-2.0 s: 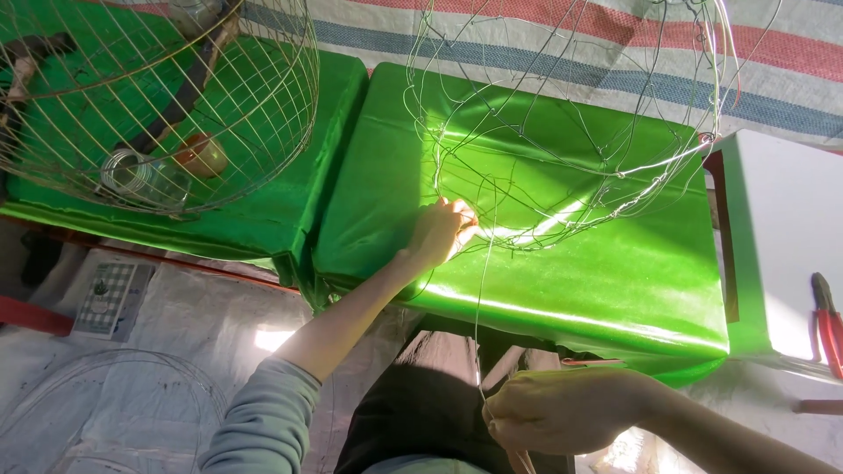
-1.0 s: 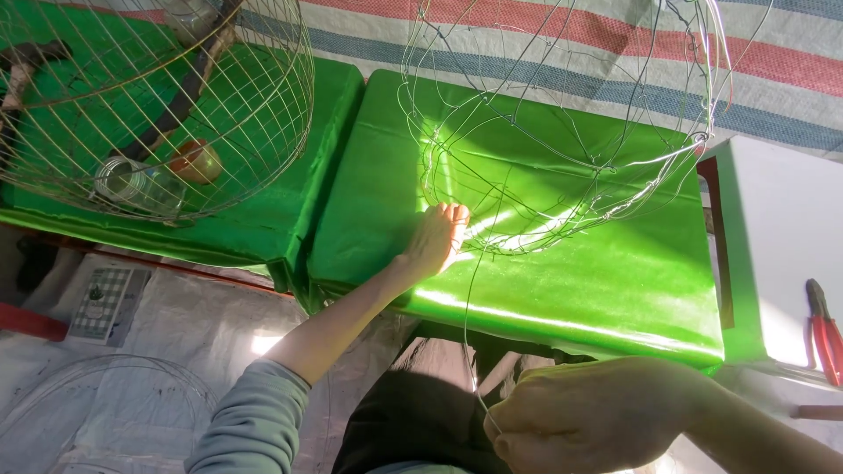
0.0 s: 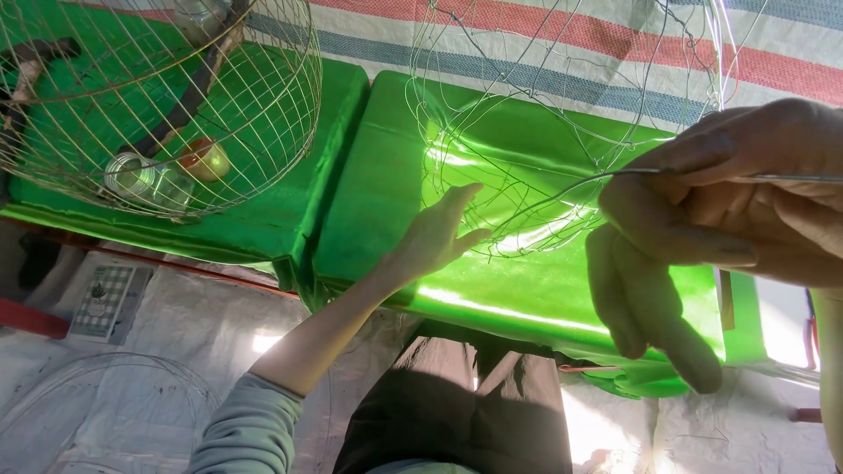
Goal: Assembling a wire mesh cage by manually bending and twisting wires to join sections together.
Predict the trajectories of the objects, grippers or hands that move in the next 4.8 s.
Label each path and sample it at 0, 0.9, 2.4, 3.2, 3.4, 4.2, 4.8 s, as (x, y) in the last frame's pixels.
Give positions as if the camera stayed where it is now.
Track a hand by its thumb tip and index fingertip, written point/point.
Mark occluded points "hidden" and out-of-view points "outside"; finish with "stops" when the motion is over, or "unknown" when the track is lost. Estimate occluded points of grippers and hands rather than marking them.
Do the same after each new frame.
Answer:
long thin wire strand: (599, 176) (579, 82) (535, 133) (542, 100) (569, 100) (552, 127) (553, 99)
left hand: (486, 234)/(481, 189) (479, 262)/(495, 252) (480, 232)/(478, 235) (540, 163)/(527, 188) (553, 133)/(536, 159) (470, 241)/(482, 225) (458, 245)/(473, 238)
right hand: (648, 177)/(717, 279) (629, 121)/(567, 235) (509, 220)/(498, 206) (514, 234)/(503, 234) (517, 227)/(507, 231) (496, 199)/(489, 226) (516, 224)/(507, 217)

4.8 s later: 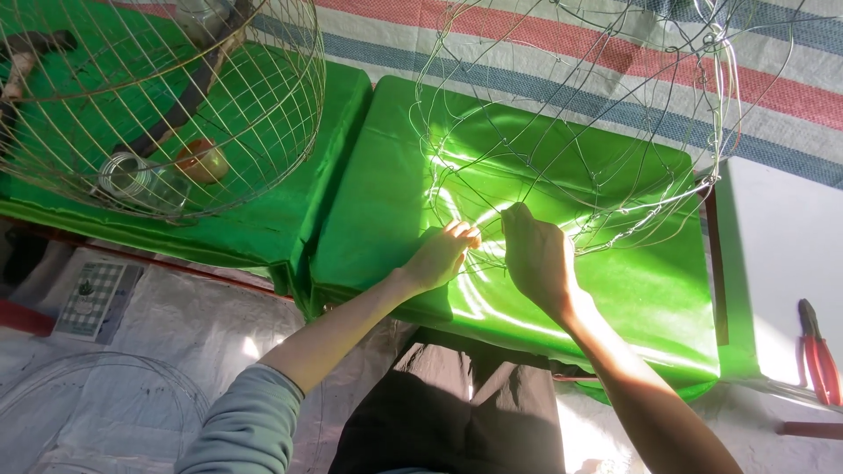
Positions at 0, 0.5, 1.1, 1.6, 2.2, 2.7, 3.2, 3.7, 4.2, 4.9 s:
long thin wire strand: (560, 112) (557, 110) (558, 109) (565, 125) (548, 113) (555, 109) (556, 107) (549, 113) (543, 113) (546, 100)
left hand: (458, 253)/(474, 247) (457, 250)/(473, 247) (500, 216)/(510, 200) (499, 209)/(511, 216) (502, 202)/(513, 223) (499, 202)/(502, 232) (501, 202)/(502, 230) (492, 200)/(509, 214) (507, 225)/(489, 212) (500, 213)/(493, 213)
right hand: (520, 237)/(511, 229) (515, 232)/(506, 223) (499, 207)/(510, 203) (506, 192)/(506, 205) (504, 195)/(496, 197) (507, 195)/(497, 204) (500, 193)/(499, 202) (500, 198)/(499, 201) (501, 199)/(506, 211) (496, 194)/(509, 214)

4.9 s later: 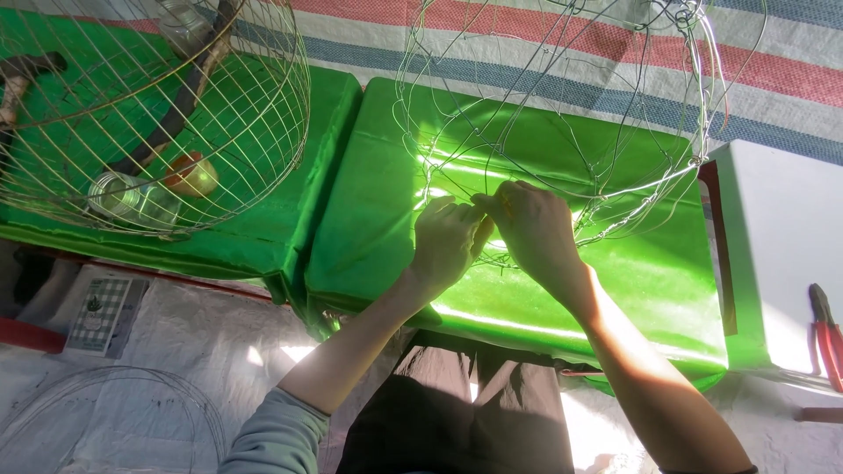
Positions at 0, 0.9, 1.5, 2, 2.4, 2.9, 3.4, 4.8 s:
long thin wire strand: (529, 99) (579, 106) (572, 82) (587, 72) (619, 81) (628, 87) (572, 106) (537, 165)
left hand: (491, 216)/(483, 216) (466, 199)/(482, 211) (481, 221)/(466, 209) (497, 220)/(491, 203) (497, 220)/(495, 212) (497, 221)/(495, 215) (494, 225)/(492, 226) (512, 285)/(492, 275)
right hand: (484, 198)/(500, 217) (490, 193)/(497, 215) (489, 196)/(486, 202) (719, 125)/(775, 33) (765, 43)/outside (749, 60)/(744, 58) (630, 84)/(603, 96) (547, 196)/(536, 183)

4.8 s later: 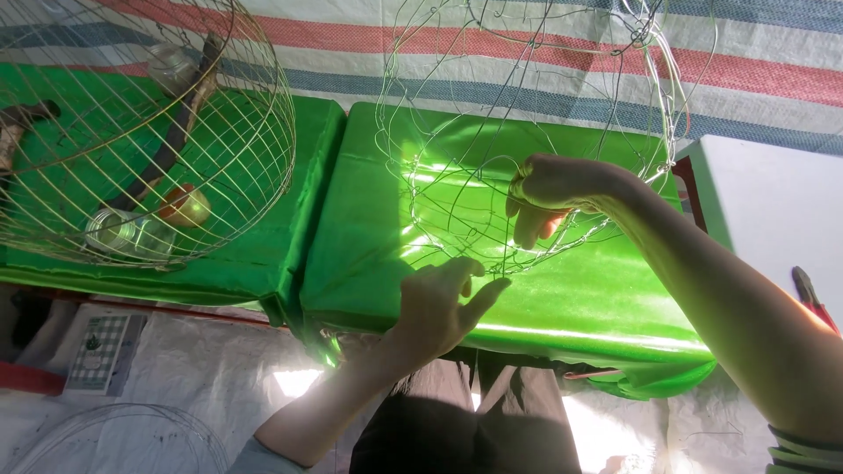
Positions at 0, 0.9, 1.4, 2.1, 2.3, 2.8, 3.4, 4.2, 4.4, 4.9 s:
long thin wire strand: (514, 171) (515, 193) (510, 194) (508, 222) (510, 229) (506, 242) (491, 229) (528, 259) (523, 250) (525, 248)
left hand: (497, 284)/(479, 276) (515, 258)/(490, 291) (481, 279)/(469, 315) (414, 349)/(423, 372) (430, 331)/(421, 358) (478, 354)/(447, 371) (492, 280)/(473, 279) (461, 181)/(497, 165) (473, 184)/(499, 169) (487, 180)/(497, 179)
right hand: (525, 199)/(515, 188) (528, 166)/(503, 144) (536, 182)/(512, 162) (519, 166)/(511, 170) (502, 165)/(500, 155) (503, 203)/(484, 161) (506, 184)/(489, 151) (504, 207)/(494, 151) (492, 216)/(482, 150) (504, 229)/(479, 143)

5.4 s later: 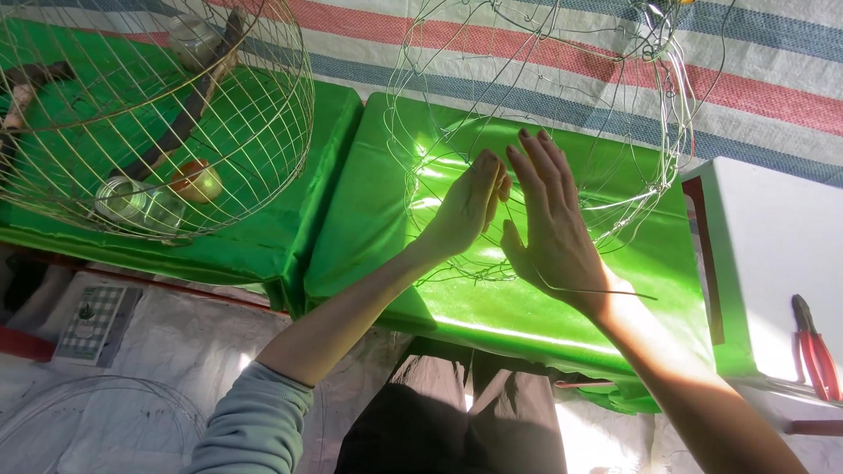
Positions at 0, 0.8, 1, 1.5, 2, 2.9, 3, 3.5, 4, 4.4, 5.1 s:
long thin wire strand: (529, 263) (513, 293) (514, 299) (582, 135) (594, 61) (566, 42) (565, 39) (566, 38) (564, 32) (566, 33) (566, 39)
left hand: (492, 163)/(509, 187) (498, 164)/(503, 200) (503, 165)/(504, 204) (512, 176)/(491, 202) (513, 166)/(527, 192) (483, 168)/(513, 190) (475, 179)/(492, 182) (469, 238)/(477, 235) (446, 252)/(454, 248) (442, 251)/(450, 246) (571, 102)/(546, 50)
right hand: (513, 221)/(513, 151) (476, 273)/(503, 299) (479, 280)/(510, 309) (572, 77)/(592, 165) (579, 5)/(572, 33) (557, 24)/(561, 42) (556, 20)/(559, 40) (563, 16)/(561, 50) (567, 8)/(566, 41) (563, 9)/(563, 34) (554, 21)/(558, 23)

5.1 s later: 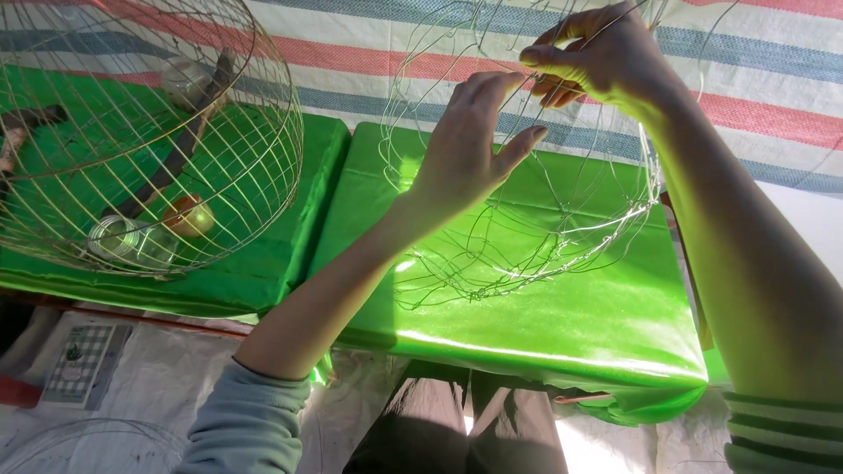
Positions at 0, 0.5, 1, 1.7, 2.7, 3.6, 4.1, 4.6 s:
long thin wire strand: (537, 71) (565, 52) (565, 18) (551, 27) (552, 23) (556, 17) stops
left hand: (545, 129)/(519, 83) (579, 91)/(538, 72) (573, 78)/(535, 68) (564, 75)/(532, 83) (562, 71)/(546, 93) (562, 73)/(545, 96) (567, 71)/(551, 88) (564, 71)/(549, 90)
right hand: (525, 57)/(529, 58) (521, 64)/(532, 59) (566, 58)/(549, 53) (556, 42)/(551, 59) (617, 20)/(613, 23) (647, 36)/outside (649, 42)/(656, 27) (675, 44)/(671, 40)

